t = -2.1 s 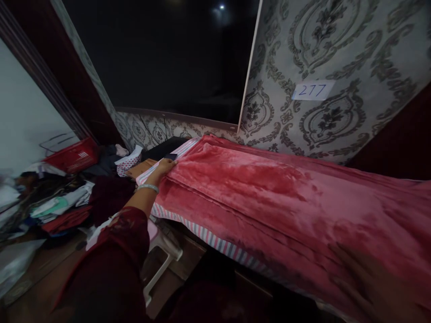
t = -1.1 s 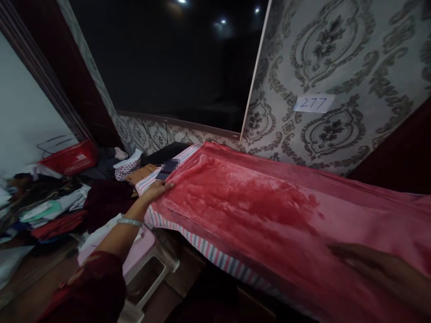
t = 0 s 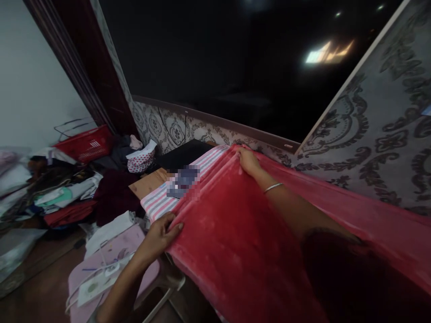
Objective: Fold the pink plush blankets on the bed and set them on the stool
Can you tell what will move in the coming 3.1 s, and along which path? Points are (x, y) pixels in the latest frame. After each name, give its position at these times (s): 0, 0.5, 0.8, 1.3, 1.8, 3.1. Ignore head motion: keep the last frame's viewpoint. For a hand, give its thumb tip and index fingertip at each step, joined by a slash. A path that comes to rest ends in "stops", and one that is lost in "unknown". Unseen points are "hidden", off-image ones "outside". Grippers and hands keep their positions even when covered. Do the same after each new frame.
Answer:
pink plush blanket: (296, 251) (287, 257) (283, 252) (290, 258) (307, 279) (287, 245)
left hand: (186, 222)/(177, 231) (188, 223)/(179, 229) (189, 213)/(182, 216) (192, 212)/(183, 217) (193, 217)/(185, 215) (185, 211)/(182, 206)
right hand: (235, 159)/(231, 159) (241, 171)/(242, 172) (252, 152)/(251, 150) (247, 178)/(244, 168) (261, 186)/(262, 181) (252, 171)/(252, 174)

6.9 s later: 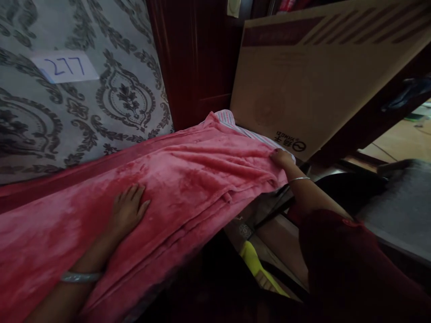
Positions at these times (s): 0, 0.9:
pink plush blanket: (128, 202) (141, 191)
left hand: (148, 200)/(145, 188) (182, 219)/(191, 209)
right hand: (268, 154)/(272, 151) (255, 157)/(254, 156)

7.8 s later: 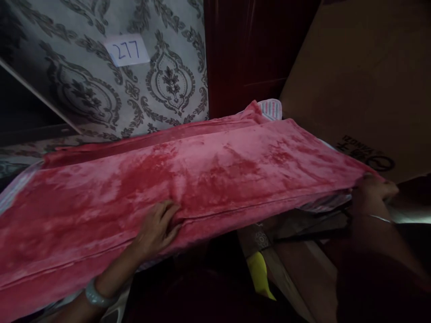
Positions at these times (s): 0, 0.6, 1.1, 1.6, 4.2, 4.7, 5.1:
pink plush blanket: hidden hidden (187, 162) (200, 157) (169, 195) stops
left hand: (177, 221)/(181, 207) (173, 225)/(180, 213) (190, 189)/(197, 182) (211, 188)/(222, 176) (209, 187)/(223, 174) (219, 205)/(223, 187) (120, 243)/(128, 225)

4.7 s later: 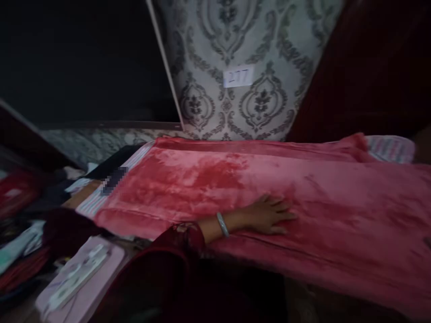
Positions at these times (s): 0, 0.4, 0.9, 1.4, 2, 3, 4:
pink plush blanket: (276, 190) (276, 190) (276, 190) (276, 190) (276, 190) (228, 183) hidden
left hand: (287, 233)/(295, 216) (190, 217)/(198, 206) (176, 219)/(183, 211) (212, 231)/(217, 210) (179, 209)/(176, 194) (114, 204)/(111, 204) unknown

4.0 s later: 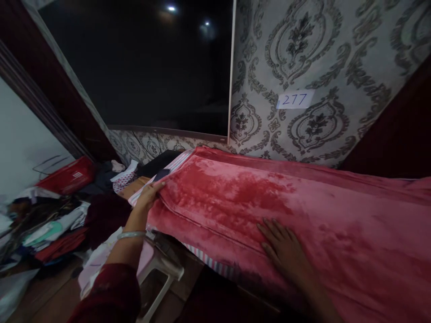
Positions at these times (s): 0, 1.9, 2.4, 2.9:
pink plush blanket: hidden (378, 246) (372, 245) (352, 245)
right hand: (264, 242)/(256, 226) (297, 185)/(301, 172) (296, 172)/(299, 170) (294, 173)/(294, 171)

